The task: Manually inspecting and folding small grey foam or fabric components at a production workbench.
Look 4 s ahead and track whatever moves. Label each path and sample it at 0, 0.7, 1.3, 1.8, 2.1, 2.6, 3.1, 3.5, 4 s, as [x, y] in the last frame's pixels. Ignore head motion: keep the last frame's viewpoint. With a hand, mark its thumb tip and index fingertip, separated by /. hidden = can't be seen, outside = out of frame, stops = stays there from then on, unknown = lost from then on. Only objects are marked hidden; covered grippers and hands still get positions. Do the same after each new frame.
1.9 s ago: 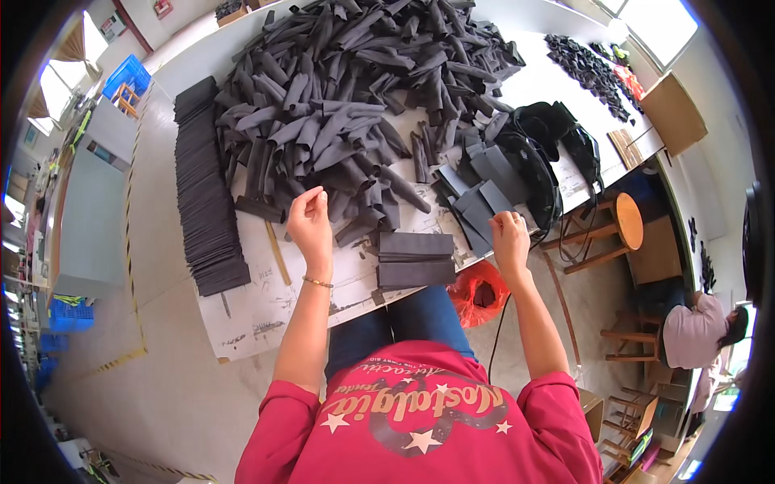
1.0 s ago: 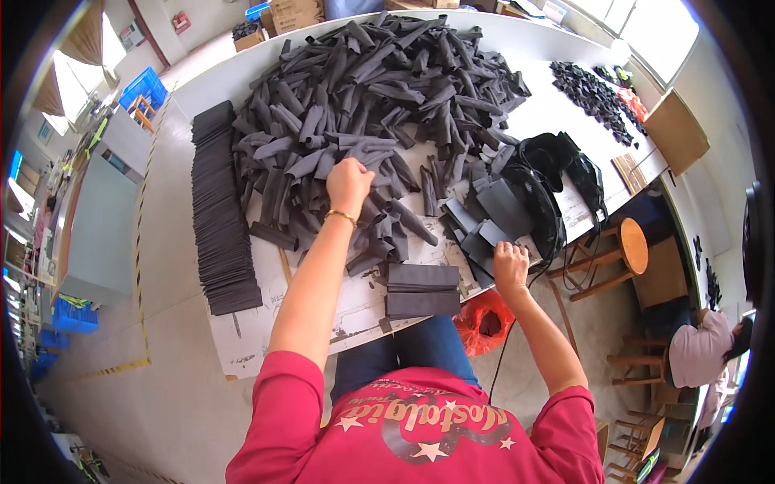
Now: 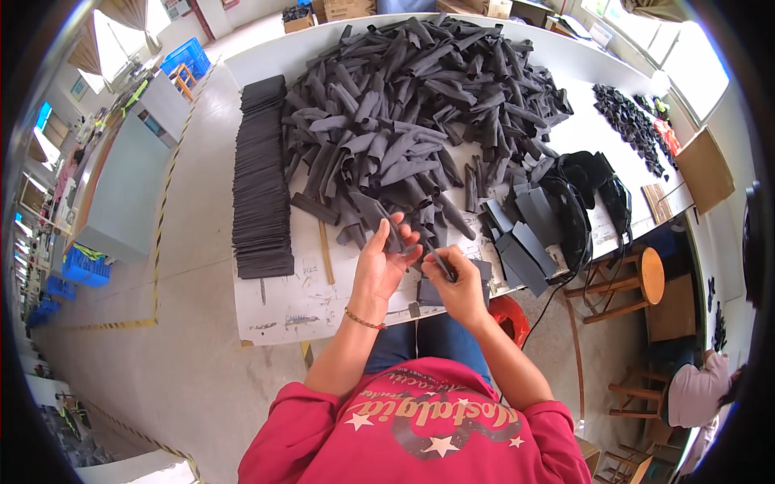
grey fabric sleeve: [378, 218] [383, 237] [403, 245] [376, 240] [386, 243] [389, 240] [384, 251] stops
flat dark rectangular insert: [441, 263] [445, 256] [436, 260] [443, 263] [431, 264] [435, 261] [426, 276] [425, 271] hidden
left hand: [379, 221]/[401, 221] [390, 232]/[399, 228] [418, 254]/[421, 252] [384, 234]/[392, 230] [391, 234]/[399, 230] [407, 242]/[412, 231] [413, 247]/[425, 240] [403, 242]/[416, 234] [405, 246]/[419, 239]
right hand: [424, 271]/[430, 261] [420, 255]/[428, 249] [443, 280]/[442, 243] [444, 279]/[451, 248] [437, 278]/[439, 260] [431, 270]/[437, 249] [423, 287]/[428, 263] [431, 288]/[437, 273] [424, 288]/[426, 267]

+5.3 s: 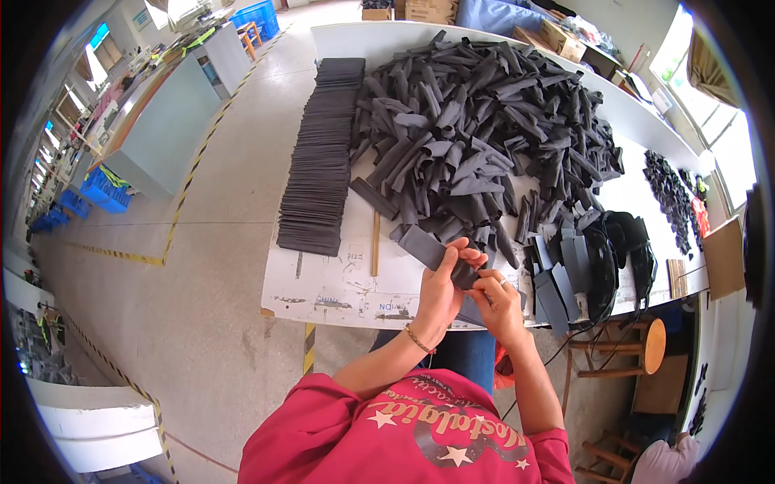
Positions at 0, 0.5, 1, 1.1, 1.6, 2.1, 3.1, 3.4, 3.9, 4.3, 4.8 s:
grey fabric sleeve: [438, 257] [439, 256] [447, 270] [446, 270] [426, 254] [459, 264] [473, 308] [476, 311] [475, 305] [478, 305] [469, 308]
left hand: [449, 247]/[464, 241] [446, 242]/[464, 233] [415, 244]/[424, 238] [417, 242]/[426, 236] [399, 229]/[407, 224] [423, 241]/[426, 244] [462, 265]/[466, 276] [467, 296]/[465, 303] [468, 287]/[468, 293] [466, 301]/[466, 308] [472, 287]/[472, 289]
right hand: [472, 292]/[477, 285] [473, 285]/[477, 286] [479, 283]/[488, 279] [480, 282]/[486, 278] [490, 292]/[495, 280] [479, 299]/[474, 286] [486, 285]/[477, 279] [488, 284]/[481, 280] [490, 283]/[484, 279] [494, 281]/[488, 276] [487, 286]/[483, 282]

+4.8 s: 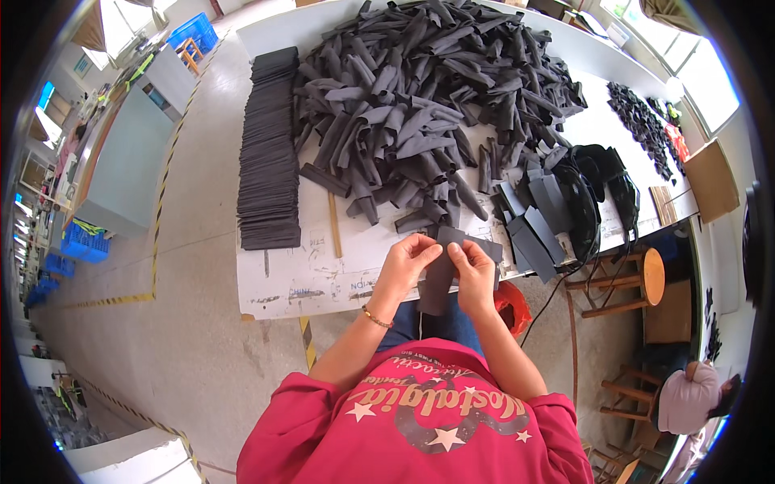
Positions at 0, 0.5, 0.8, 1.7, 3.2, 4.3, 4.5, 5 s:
grey fabric sleeve: [441, 271] [428, 281] [428, 282] [454, 280] [461, 269] stops
flat dark rectangular insert: hidden hidden hidden hidden [538, 215] [455, 258] [450, 250] [455, 252]
left hand: [439, 249]/[441, 251] [437, 253]/[438, 252] [437, 253]/[439, 254] [424, 273]/[431, 276] [400, 244]/[406, 226] [402, 224]/[410, 222] [407, 227]/[418, 224] [425, 236]/[420, 222]
right hand: [455, 244]/[451, 241] [450, 247]/[446, 240] [453, 250]/[448, 244] [489, 262]/[489, 268] [534, 228]/[542, 219] [458, 269]/[460, 256] [459, 264]/[461, 251] [450, 265]/[457, 237]

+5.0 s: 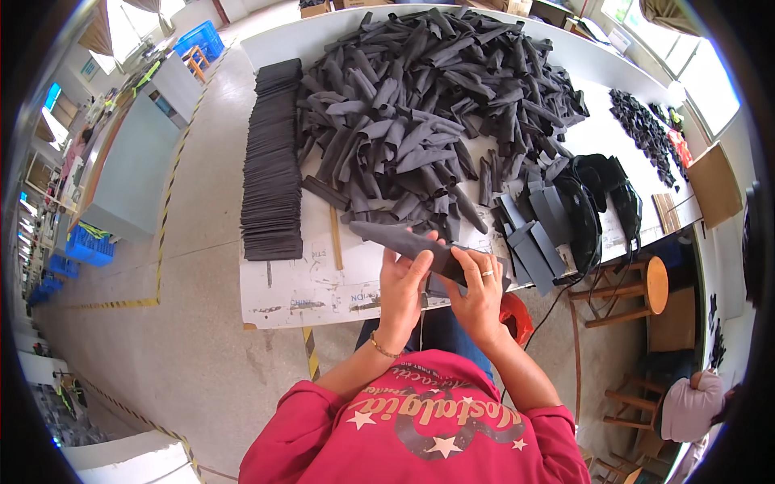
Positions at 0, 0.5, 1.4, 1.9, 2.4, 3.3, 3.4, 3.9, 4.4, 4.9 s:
grey fabric sleeve: [398, 242] [395, 252] [389, 243] [390, 244] [389, 240] [430, 252] [447, 257] [476, 253] stops
flat dark rectangular insert: [454, 265] [441, 279] hidden hidden hidden hidden hidden hidden hidden hidden
grey fabric sleeve: hidden hidden hidden hidden hidden hidden hidden hidden [430, 135] [425, 191]
left hand: [424, 250]/[420, 236] [428, 247]/[440, 237] [398, 228]/[411, 213] [405, 231]/[418, 219] [397, 227]/[412, 213] [389, 225]/[401, 222] [406, 227]/[415, 226] [398, 200]/[396, 200] [436, 158]/[431, 150] [421, 194]/[425, 188]
right hand: [449, 278]/[456, 251] [435, 286]/[443, 268] [446, 279]/[451, 271] [442, 272]/[447, 265] [431, 267]/[438, 259] [469, 251]/[467, 256] [487, 255]/[485, 260] [522, 274]/[529, 269] [545, 260]/[548, 259] [542, 254]/[550, 243]

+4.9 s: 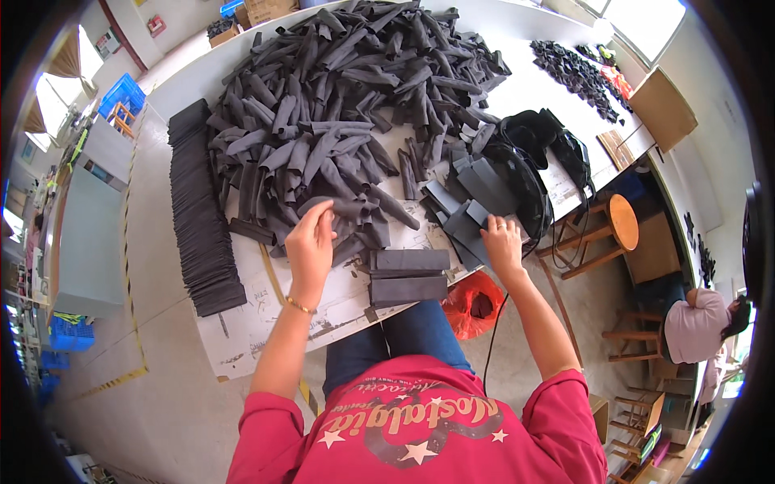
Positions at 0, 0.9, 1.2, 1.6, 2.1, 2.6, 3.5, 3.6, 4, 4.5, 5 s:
grey fabric sleeve: [337, 208] [433, 227] [458, 213] [462, 216] [441, 208] [394, 247] [331, 249] [336, 250] [348, 254] [332, 248] [330, 254]
flat dark rectangular insert: hidden [477, 216] [487, 217] [518, 224] [507, 253] [423, 253] [404, 267] [398, 268] [407, 262] [379, 268] [381, 281]
left hand: [333, 213]/[336, 206] [437, 235]/[443, 223] [463, 219]/[466, 207] [467, 221]/[467, 210] [446, 205]/[449, 199] [408, 253]/[407, 240] [338, 241]/[339, 235] [341, 242]/[341, 235] [352, 246]/[350, 234] [361, 246]/[368, 233] [357, 247]/[370, 240]
right hand: [487, 231]/[493, 218] [482, 226]/[486, 224] [490, 227]/[492, 223] [526, 223]/[528, 225] [510, 247]/[511, 247] [437, 267]/[436, 250] [419, 283]/[417, 252] [417, 284]/[410, 259] [417, 273]/[406, 257] [383, 283]/[383, 251] [377, 286]/[382, 269]

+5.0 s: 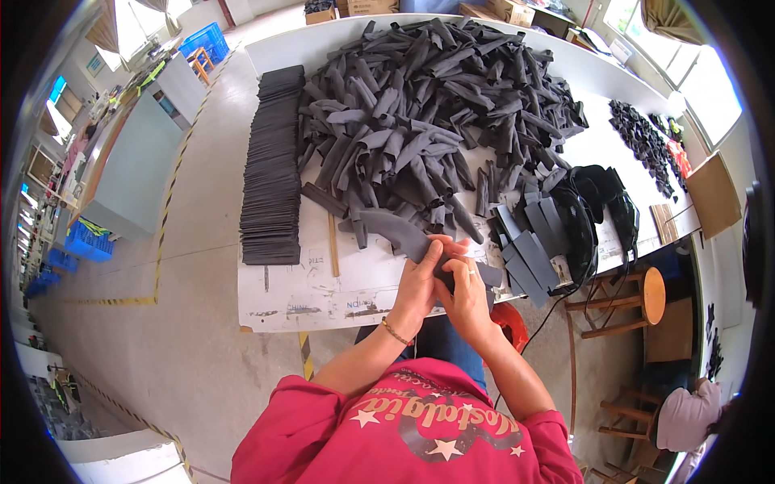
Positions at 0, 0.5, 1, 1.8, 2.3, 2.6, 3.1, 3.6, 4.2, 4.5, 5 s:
grey fabric sleeve: [406, 240] [400, 244] [402, 249] [400, 251] [397, 251] [393, 252] [394, 247] [402, 253] [408, 254] [467, 253] [467, 274]
left hand: [433, 240]/[445, 238] [418, 238]/[433, 235] [417, 237]/[432, 233] [407, 240]/[426, 233] [405, 241]/[424, 233] [401, 241]/[421, 233] [391, 233]/[414, 223] [379, 229]/[397, 221] [383, 230]/[397, 224] [376, 209]/[388, 203] [406, 184]/[406, 186]
right hand: [438, 282]/[450, 266] [450, 288]/[454, 280] [447, 288]/[452, 277] [444, 282]/[447, 276] [442, 279]/[443, 275] [440, 279]/[440, 273] [429, 269]/[437, 270] [442, 261]/[447, 263] [445, 274]/[450, 263] [500, 254]/[497, 260] [513, 275]/[520, 268]

